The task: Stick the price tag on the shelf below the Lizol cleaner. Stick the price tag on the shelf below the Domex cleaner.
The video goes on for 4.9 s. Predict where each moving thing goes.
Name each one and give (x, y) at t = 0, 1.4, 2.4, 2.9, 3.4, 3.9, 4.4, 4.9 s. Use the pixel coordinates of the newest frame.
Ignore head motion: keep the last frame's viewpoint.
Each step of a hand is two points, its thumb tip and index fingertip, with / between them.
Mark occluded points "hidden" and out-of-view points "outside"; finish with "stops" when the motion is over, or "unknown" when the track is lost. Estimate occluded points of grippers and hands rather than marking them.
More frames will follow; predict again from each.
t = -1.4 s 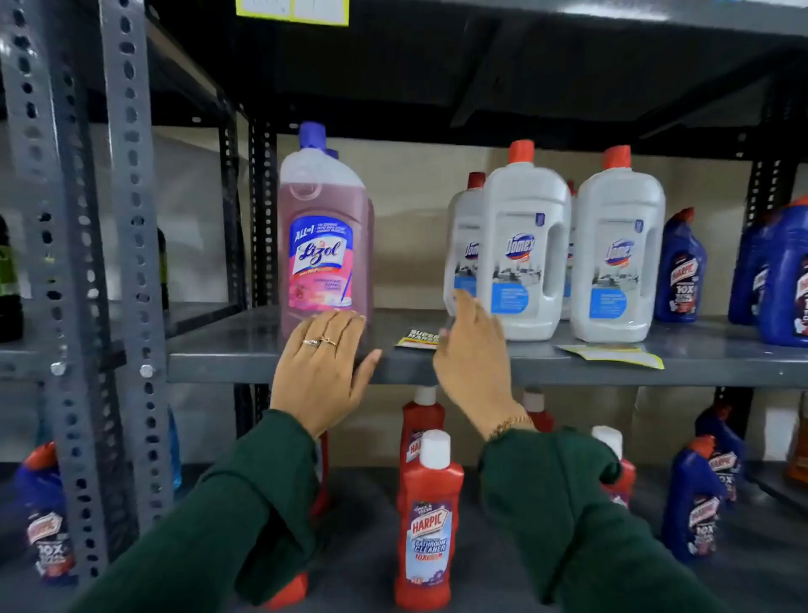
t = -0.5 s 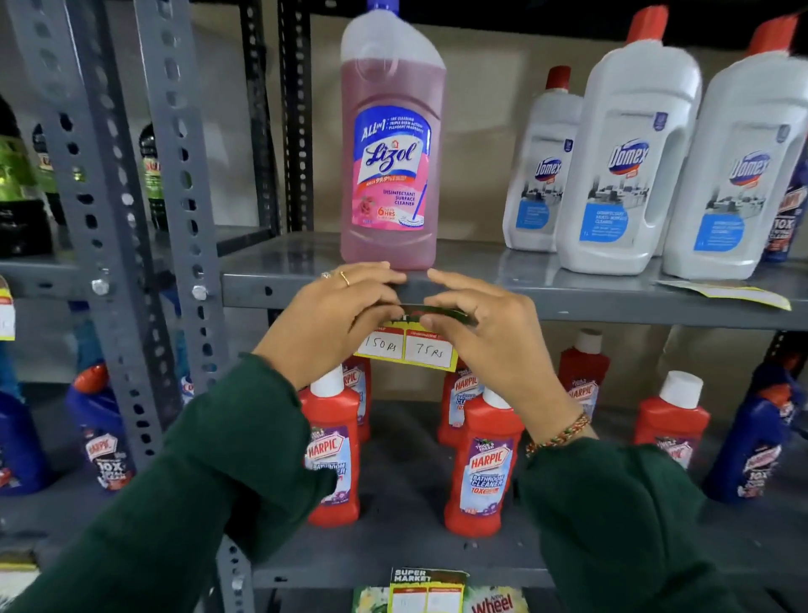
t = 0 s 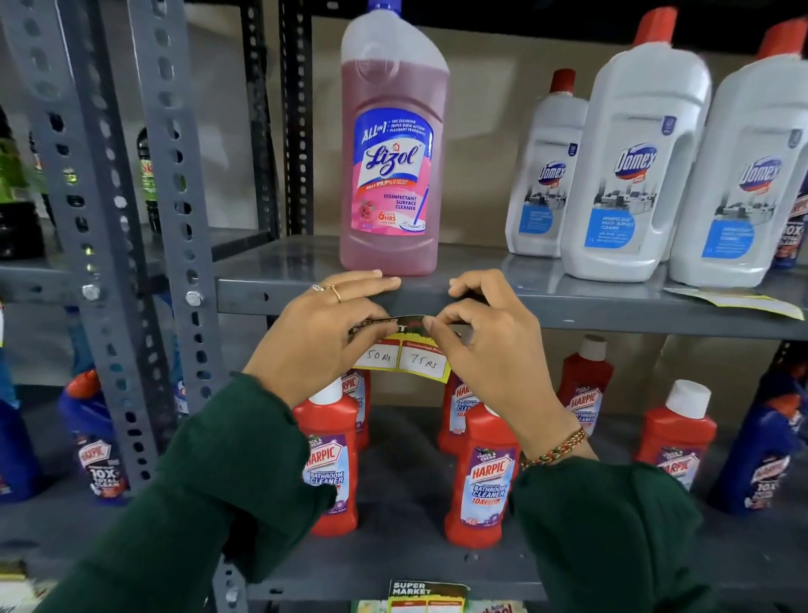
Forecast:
yellow-green price tag marked 150/75: (404, 349) (409, 327) (406, 324) (379, 326) stops
yellow-green price tag marked 200/160: (737, 301) (737, 301) (737, 301) (737, 301) (706, 306) (735, 315) (733, 357) (720, 360)
left hand: (392, 323)/(388, 319) (388, 282)/(386, 275) (348, 295)/(376, 281) (541, 282)/(549, 267) (672, 298)/(630, 309) (706, 286)/(689, 275) (699, 317)/(694, 328) (680, 319)/(673, 327)
right hand: (430, 320)/(443, 326) (412, 292)/(449, 277) (457, 305)/(459, 284) (650, 264)/(643, 246) (718, 271)/(722, 266) (729, 277)/(722, 266) (723, 324)/(716, 322) (713, 327)/(720, 334)

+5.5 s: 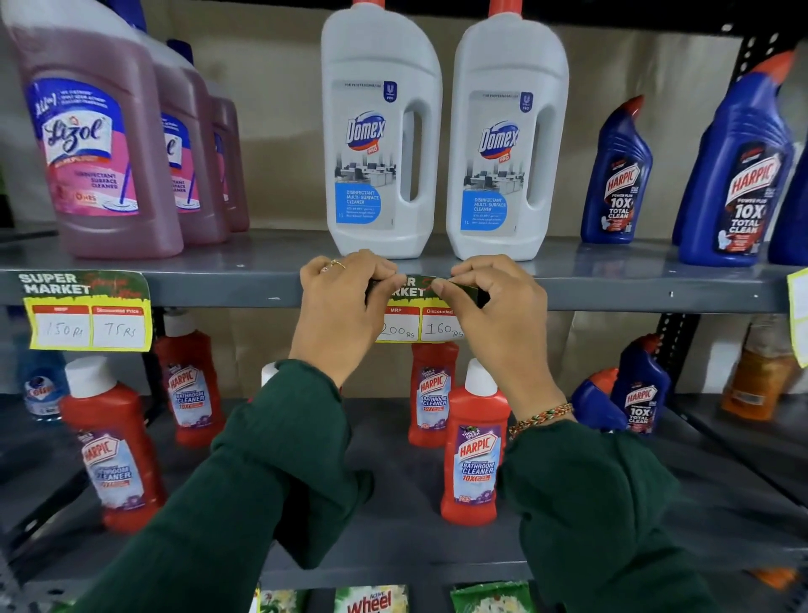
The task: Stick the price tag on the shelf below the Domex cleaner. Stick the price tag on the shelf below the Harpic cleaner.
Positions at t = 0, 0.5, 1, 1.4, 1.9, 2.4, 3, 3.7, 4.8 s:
yellow-green price tag marked 200/160: (419, 310) (419, 308) (420, 309) (423, 310) (479, 312) stops
yellow-green price tag marked 120/100: (799, 316) (799, 316) (799, 316) (799, 316) (799, 316) (788, 298) (804, 307) (785, 335) (771, 316)
left hand: (397, 274)/(391, 282) (394, 270)/(397, 271) (398, 263)/(394, 272) (362, 261)/(374, 232) (429, 233)/(432, 185) (737, 286)/(706, 277) outside/(790, 240) (786, 305)/(758, 318) (788, 275)/(748, 263)
right hand: (437, 281)/(445, 282) (431, 276)/(464, 240) (434, 273)/(461, 262) (467, 281)/(466, 272) (569, 285)/(549, 246) outside outside outside outside

